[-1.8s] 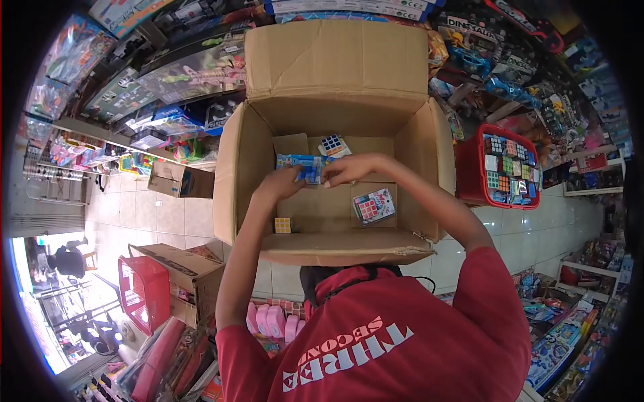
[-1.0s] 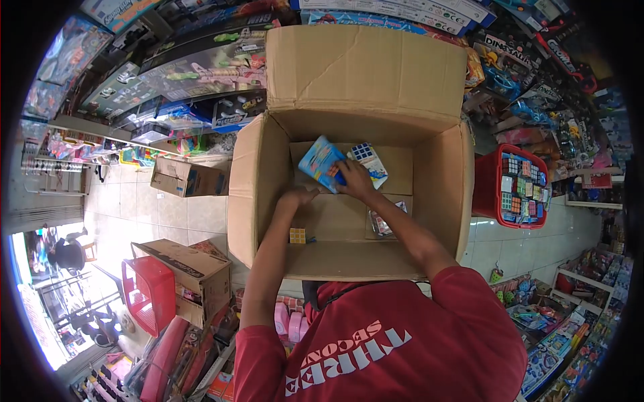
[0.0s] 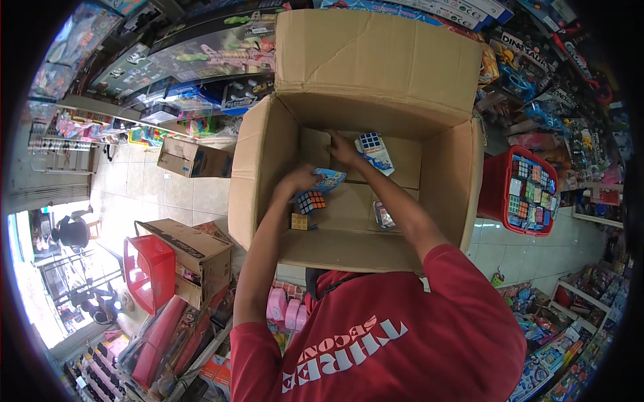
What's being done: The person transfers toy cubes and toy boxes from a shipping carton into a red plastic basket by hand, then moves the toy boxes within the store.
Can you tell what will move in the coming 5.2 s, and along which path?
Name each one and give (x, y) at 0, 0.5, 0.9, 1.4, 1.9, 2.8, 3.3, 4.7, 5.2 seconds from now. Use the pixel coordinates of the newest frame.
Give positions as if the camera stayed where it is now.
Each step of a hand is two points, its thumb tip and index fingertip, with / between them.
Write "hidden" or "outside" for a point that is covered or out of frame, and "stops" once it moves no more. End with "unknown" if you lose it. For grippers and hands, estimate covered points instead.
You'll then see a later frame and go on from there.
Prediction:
blue Magic cube blister pack: (318, 188) (329, 174) (334, 166) (331, 195) (335, 196) (321, 181) (327, 177) (443, 288) (501, 297)
blue Magic cube blister pack with brown backing: (316, 148) (340, 134) (341, 114) (359, 157) (371, 177) (320, 141) (324, 141) (461, 239) (517, 270)
white Magic pack with red-faced cube: (384, 214) (384, 214) (384, 214) (384, 214) (384, 214) (384, 214) (392, 212) (487, 308) (516, 298)
left hand: (323, 177)/(318, 177) (326, 164)/(321, 159) (320, 150)/(323, 155) (332, 179)/(330, 174) (322, 184)/(324, 176) (309, 162)/(314, 163) (317, 157)/(320, 162) (452, 265)/(436, 261) (515, 285)/(508, 280)
right hand: (325, 148)/(327, 131) (348, 122)/(349, 117) (367, 124)/(361, 108) (379, 137)/(366, 130) (369, 166)/(357, 155) (365, 179)/(358, 174) (399, 204)/(400, 184) (508, 303)/(520, 289) (523, 300)/(530, 288)

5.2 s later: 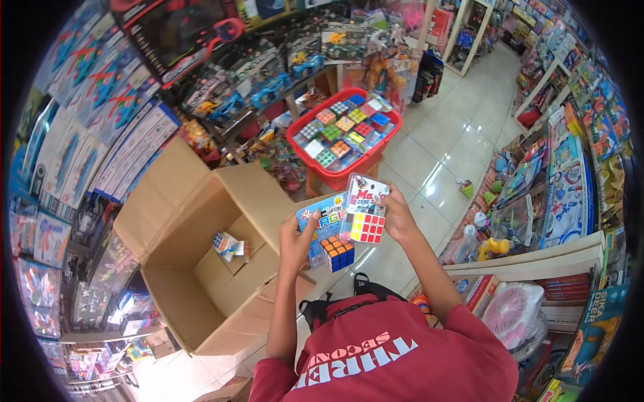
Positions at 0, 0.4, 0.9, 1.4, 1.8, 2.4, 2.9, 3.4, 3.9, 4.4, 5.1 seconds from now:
blue Magic cube blister pack: (328, 233) (365, 208) (358, 162) (340, 133) (343, 128) (348, 114) (337, 118) (320, 116) (323, 115) (323, 101) (327, 111)
blue Magic cube blister pack with brown backing: (307, 204) (351, 178) hidden hidden hidden hidden (355, 105) (347, 82) (349, 99) (351, 93) (351, 93)
white Magic pack with red-faced cube: (366, 210) (394, 184) (375, 132) (378, 107) (378, 108) (382, 113) stops
left hand: (316, 214)/(316, 217) (362, 182)/(360, 187) (352, 136)/(350, 141) (328, 109)/(329, 115) (331, 104)/(332, 109) (331, 92)/(335, 93) (315, 95)/(319, 94) (301, 101)/(304, 101) (305, 103)/(306, 103) (307, 91)/(306, 90) (332, 110)/(315, 104)
right hand: (376, 201)/(377, 184) (403, 171)/(403, 163) (374, 145)/(377, 130) (383, 117)/(387, 106) (383, 115)/(385, 104) (371, 90)/(364, 93) (362, 92)/(352, 99) (361, 78)/(354, 64) (362, 93)/(348, 80) (357, 75)/(342, 64) (345, 106)/(326, 94)

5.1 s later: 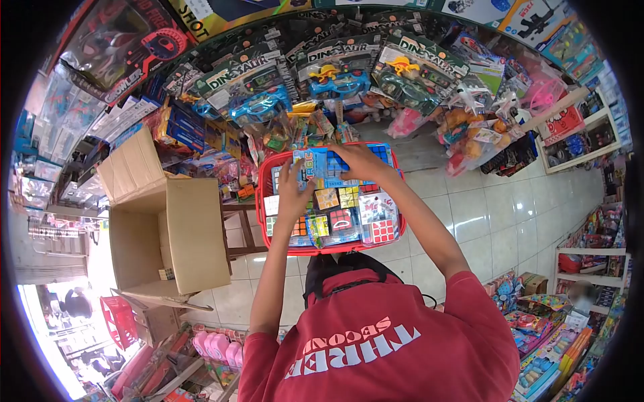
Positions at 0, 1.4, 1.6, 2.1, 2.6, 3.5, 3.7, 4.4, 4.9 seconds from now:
white-blue pack with green-faced cube: hidden hidden hidden (184, 216) (184, 216) (184, 216) (186, 218) (179, 222) (177, 241)
left hand: (313, 181)/(298, 159) (316, 273)/(320, 272) (304, 283)/(303, 279) (272, 305)/(275, 305) (254, 327)/(257, 325) (147, 250)/(149, 244) (154, 245)/(154, 237) (154, 234)/(151, 220) (153, 235)/(157, 233)
right hand: (342, 177)/(328, 147) (388, 279)/(389, 280) (369, 282)/(374, 285) (301, 285)/(306, 283) (283, 301)/(289, 297) (157, 250)/(159, 241) (178, 238)/(180, 225) (160, 221)/(166, 219) (185, 237)/(183, 220)

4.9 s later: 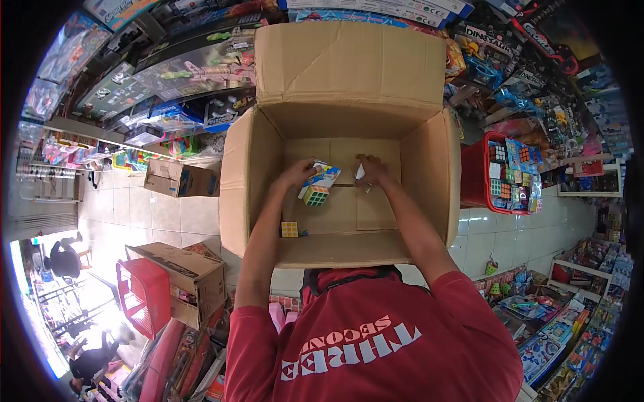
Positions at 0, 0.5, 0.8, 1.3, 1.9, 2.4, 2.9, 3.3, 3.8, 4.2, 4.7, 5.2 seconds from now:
white-blue pack with green-faced cube: (319, 184) (331, 184) (323, 180) (303, 172) (305, 176) (306, 176) (350, 172) (428, 193) (480, 230) (489, 215) (491, 183) (493, 177)
small packaged orange-faced cube: (361, 173) hidden hidden hidden hidden hidden hidden (470, 179) (519, 228) (527, 208) hidden hidden
small packaged yellow-faced cube: (290, 230) (290, 230) (290, 230) (290, 230) (290, 231) (319, 209) (389, 175) (485, 225) (516, 256) (527, 237) (538, 194) (535, 179)
left hand: (320, 168)/(319, 167) (330, 165)/(334, 169) (320, 158)/(326, 161) (305, 154)/(300, 156) (307, 158)/(302, 160) (308, 160)/(303, 160) (359, 163)/(355, 156) (462, 191)/(457, 180) (513, 230)/(509, 230) (520, 207)/(518, 208) (520, 169)/(518, 172) (523, 161)/(521, 163)
right hand: (357, 180)/(360, 157) (341, 162)/(336, 156) (330, 148)/(323, 154) (305, 231)/(299, 218) (293, 237)/(296, 225) (314, 203)/(315, 203) (397, 168)/(387, 162) (503, 225)/(493, 207) (524, 261)/(517, 248) (534, 240)/(531, 227) (537, 199)/(543, 189) (528, 186)/(538, 172)

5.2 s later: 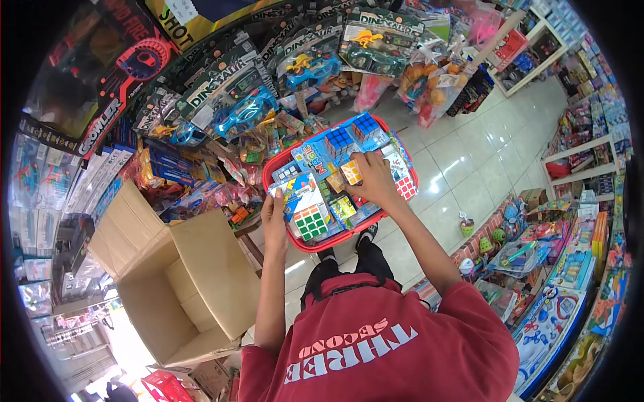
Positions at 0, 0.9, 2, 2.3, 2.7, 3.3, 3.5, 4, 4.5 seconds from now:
white-blue pack with green-faced cube: (304, 207) (305, 208) (304, 192) (326, 187) (309, 213) (279, 183) (292, 167) (306, 168) (302, 169)
small packaged orange-faced cube: hidden (319, 186) (330, 189) (330, 189) (330, 189) (336, 193) (334, 191) (333, 184) (331, 190)
left hand: (278, 191)/(286, 190) (273, 192)/(289, 184) (274, 191)/(285, 180) (290, 188)/(299, 178) (287, 207)/(286, 194) (253, 173)/(256, 165) (263, 169)/(263, 164) (288, 176)/(277, 166) (284, 184)/(266, 177)
right hand: (348, 189)/(355, 158) (323, 205)/(314, 173) (313, 226)/(314, 190) (336, 216)/(342, 185) (326, 235)/(319, 211) (340, 207)/(332, 181) (338, 207)/(329, 179) (332, 193)/(332, 172) (369, 161)/(370, 145)

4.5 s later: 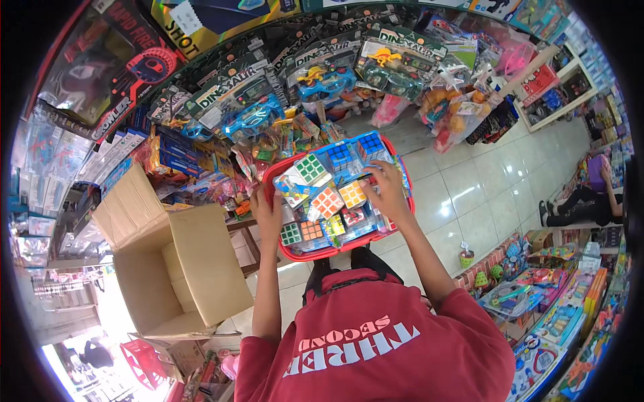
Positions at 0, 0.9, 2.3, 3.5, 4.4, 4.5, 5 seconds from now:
red plastic basket: (338, 197) (345, 199) (515, 215) (533, 215) (509, 217) stops
left hand: (279, 193)/(264, 183) (273, 206)/(276, 207) (511, 173)/(503, 174) (541, 187)/(535, 187) (519, 192)/(511, 192) (515, 193)/(508, 188) (518, 207)/(510, 207)
right hand: (364, 185)/(368, 169) (414, 183)/(408, 184) (539, 248)/(532, 248) (537, 240)/(532, 241) (511, 240)/(505, 240) (510, 242)/(505, 247) (519, 229)/(515, 231)

